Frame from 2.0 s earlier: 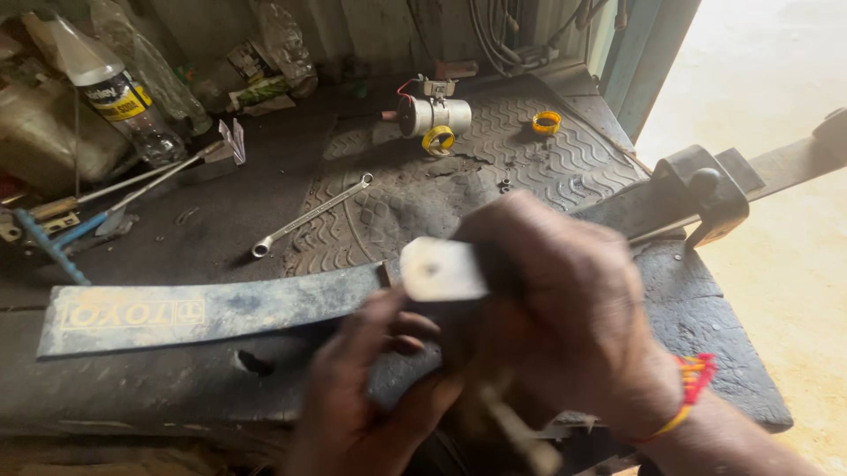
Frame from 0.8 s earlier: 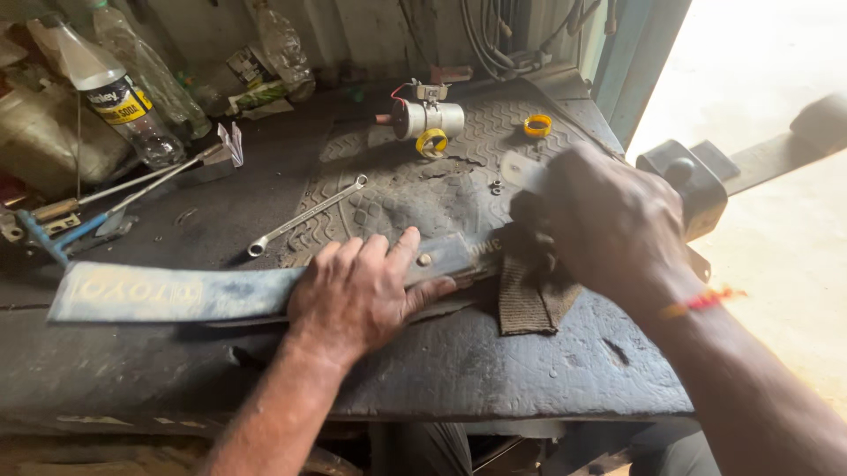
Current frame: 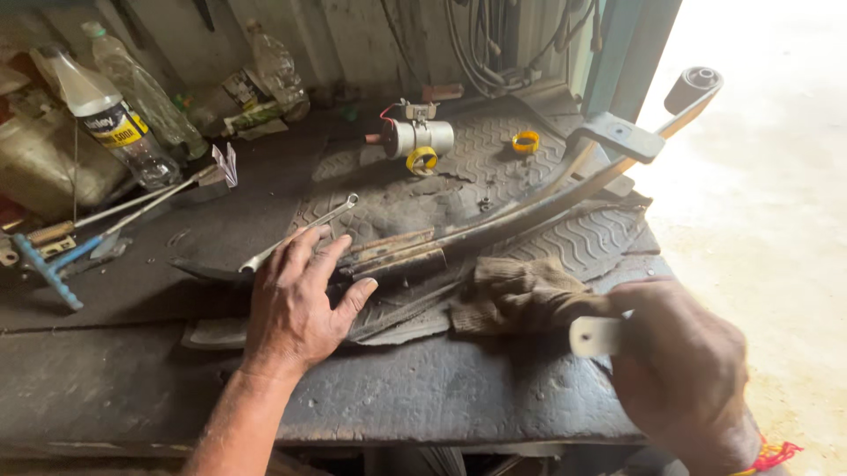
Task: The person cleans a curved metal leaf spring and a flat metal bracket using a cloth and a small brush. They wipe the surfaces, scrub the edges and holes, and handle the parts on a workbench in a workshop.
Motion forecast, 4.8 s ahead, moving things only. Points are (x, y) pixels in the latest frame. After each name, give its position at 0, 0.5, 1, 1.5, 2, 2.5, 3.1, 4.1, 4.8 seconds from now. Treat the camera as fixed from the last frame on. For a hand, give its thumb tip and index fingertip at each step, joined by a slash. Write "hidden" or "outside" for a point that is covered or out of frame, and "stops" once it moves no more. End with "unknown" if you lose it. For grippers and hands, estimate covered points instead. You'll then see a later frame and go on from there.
curved metal leaf spring: (404, 255) (401, 253) (400, 251) (400, 252) (402, 251) (399, 250) (396, 243) (487, 214) (491, 229)
flat metal saw blade: (602, 336) (635, 342) (634, 340) (640, 344) (644, 344) (651, 343) (661, 329) (680, 322) (687, 316)
dirty brown cloth: (529, 297) (506, 293) (515, 298) (528, 306) (529, 300) (523, 290) (556, 261) stops
left hand: (374, 282)/(346, 235) (365, 284)/(346, 245) (373, 274)/(346, 244) (374, 285)/(345, 255) (379, 283)/(345, 256) (372, 275)/(345, 242) (375, 267)/(346, 238) (513, 229)/(468, 185) (511, 235)/(464, 234)
right hand: (627, 323)/(614, 299) (551, 344)/(552, 318) (555, 330)/(568, 323) (548, 348)/(558, 330) (558, 352)/(561, 331) (568, 367)/(552, 318) (552, 359)/(528, 307) (551, 346)/(552, 319) (555, 344)/(552, 314)

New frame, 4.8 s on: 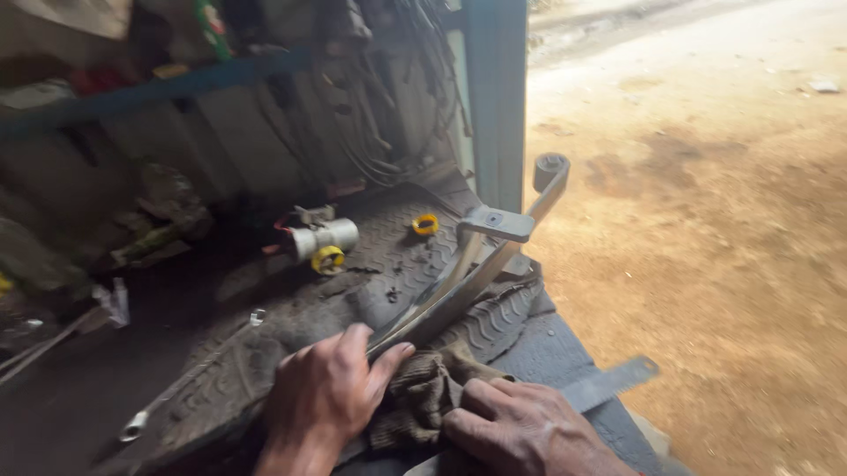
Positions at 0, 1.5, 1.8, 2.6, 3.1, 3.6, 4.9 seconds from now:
curved metal leaf spring: (390, 341) (427, 338) (431, 340) (427, 342) (417, 339) (420, 344) (383, 350)
flat metal saw blade: (576, 397) (741, 272) (722, 253) (697, 258) (700, 285) (616, 330) (581, 338)
left hand: (408, 346)/(365, 351) (442, 390)/(410, 318) (448, 399)/(411, 319) (439, 405)/(408, 315) (436, 402)/(392, 313) (440, 401)/(394, 317) (418, 388)/(355, 290)
right hand: (468, 452)/(458, 422) (572, 240)/(557, 240) (561, 226)/(540, 228) (543, 228)/(520, 230) (533, 254)/(513, 251) (499, 276)/(482, 263) (471, 307)/(438, 284)

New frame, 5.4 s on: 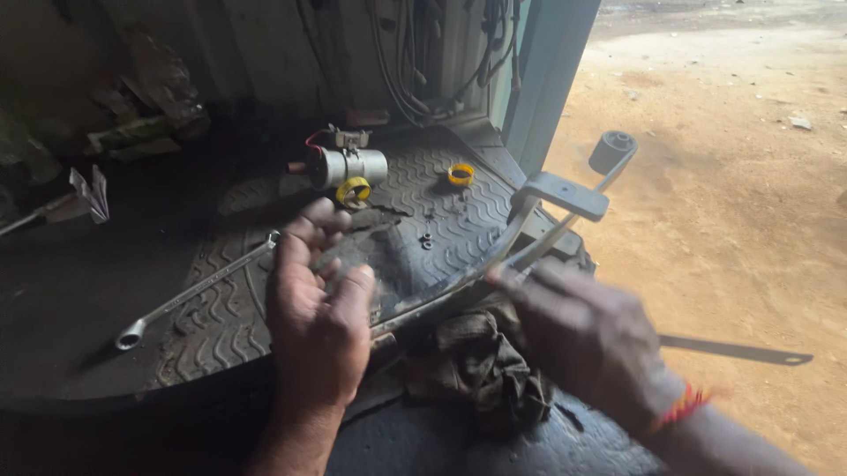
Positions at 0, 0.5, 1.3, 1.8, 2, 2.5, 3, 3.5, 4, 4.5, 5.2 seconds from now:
curved metal leaf spring: (390, 328) (358, 334) (320, 355) (358, 344) (360, 339) (366, 342) (364, 344) (366, 345) (358, 344) (357, 348) (367, 336)
flat metal saw blade: (675, 342) (692, 365) (437, 293) (327, 334) (339, 326) (364, 310) (370, 311) (378, 312) (539, 267) (536, 275) (612, 420)
left hand: (361, 273)/(335, 207) (266, 235)/(245, 206) (152, 227)/(148, 209) (236, 295)/(202, 265) (236, 295)/(206, 273) (241, 302)/(211, 272) (246, 301)/(218, 267) (250, 301)/(225, 266) (250, 306)/(223, 274) (251, 301)/(225, 266) (249, 301)/(222, 265)
right hand: (542, 293)/(503, 271) (520, 318)/(494, 287) (472, 286)/(463, 282) (374, 320)/(351, 313) (391, 323)/(368, 310) (408, 288)/(390, 294) (419, 316)/(406, 311) (417, 294)/(393, 295) (407, 344)/(402, 318) (394, 360)/(383, 333) (480, 463)/(462, 419)

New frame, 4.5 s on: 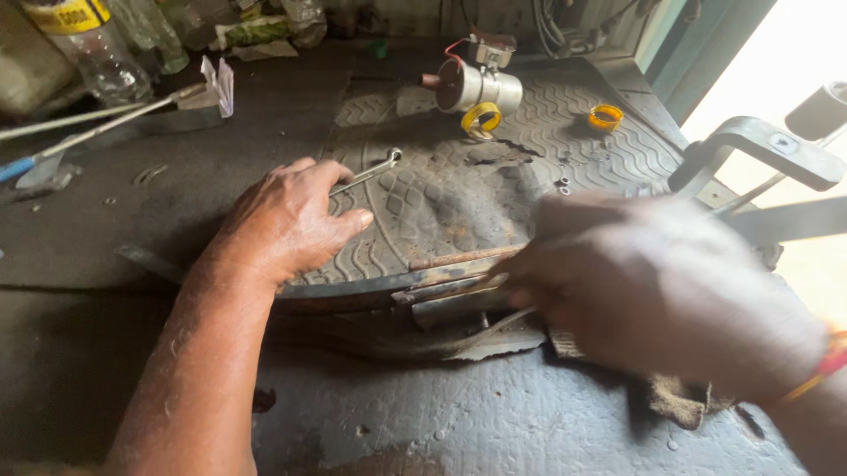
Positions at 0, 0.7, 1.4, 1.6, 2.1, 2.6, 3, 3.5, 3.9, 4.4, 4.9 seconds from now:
curved metal leaf spring: (466, 284) (479, 274) (477, 270) (437, 279) (468, 278) (475, 273) (468, 269) (584, 240) (458, 278) (444, 275) (468, 267)
flat metal saw blade: (781, 222) (805, 422) (691, 399) stops
dirty brown cloth: (662, 390) (662, 390) (629, 288) (471, 315) (517, 313) (539, 321) (528, 246) (476, 238) (543, 220) (524, 241) (673, 307)
right hand: (530, 301)/(516, 271) (599, 430)/(578, 381) (581, 286)/(557, 265) (507, 282)/(494, 270) (525, 262)/(521, 256) (530, 289)/(503, 273) (535, 233)/(517, 183) (461, 351)/(405, 278) (566, 325)/(520, 237) (560, 286)/(506, 253) (745, 282)/(727, 260)

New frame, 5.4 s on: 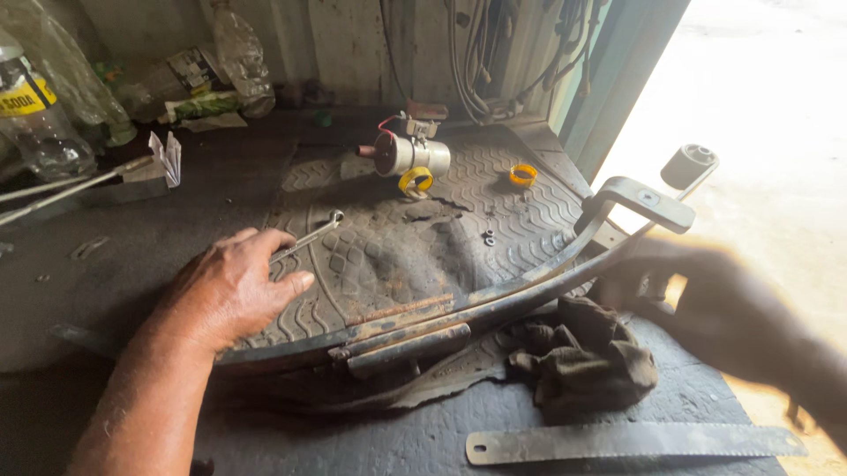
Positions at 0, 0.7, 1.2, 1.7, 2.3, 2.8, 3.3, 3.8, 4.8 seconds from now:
curved metal leaf spring: (404, 333) (410, 339) (416, 330) (407, 335) (411, 322) (349, 338) (401, 328) (415, 329) (396, 336)
dirty brown cloth: (585, 360) (585, 360) (585, 360) (585, 360) (556, 355) (363, 299) (468, 334) (525, 368) (537, 360)
right hand: (602, 298)/(590, 287) (559, 180)/(525, 176) (533, 176)/(529, 164) (461, 309)/(433, 286) (583, 352)/(568, 324) (368, 347)/(362, 332) (426, 324)/(412, 311) (499, 332)/(488, 334) (498, 303)/(489, 294)

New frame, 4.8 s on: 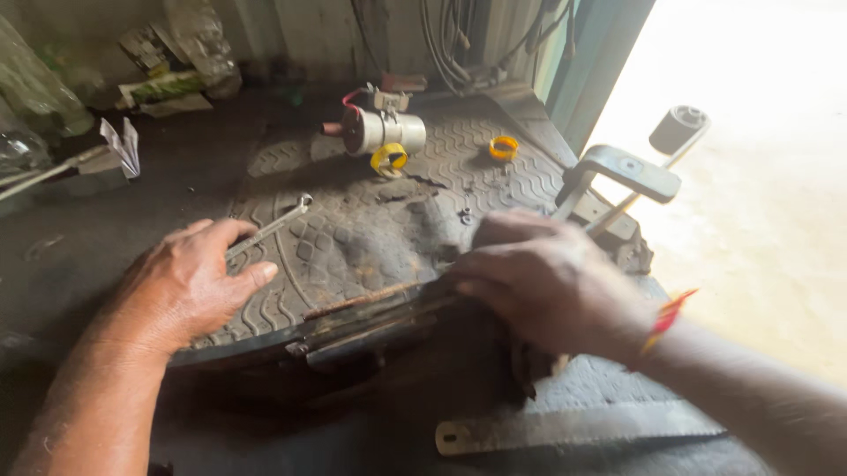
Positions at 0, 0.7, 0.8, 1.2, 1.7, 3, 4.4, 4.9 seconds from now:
curved metal leaf spring: (371, 321) (367, 319) (374, 318) (368, 322) (385, 312) (353, 332) (363, 334) (360, 313)
dirty brown cloth: (516, 344) (521, 341) (535, 323) (503, 358) (515, 338) (459, 361) (446, 369) (532, 337)
left hand: (270, 270)/(244, 231) (274, 263)/(247, 224) (270, 265)/(243, 224) (267, 261)/(238, 220) (273, 265)/(244, 224) (272, 269)/(244, 222) (277, 264)/(251, 222) (266, 243)/(240, 192)
right hand: (472, 284)/(463, 274) (486, 288)/(465, 276) (511, 268)/(497, 265) (438, 306)/(420, 297) (473, 288)/(462, 274) (322, 305)/(330, 285) (444, 336)/(393, 323) (529, 290)/(507, 278)

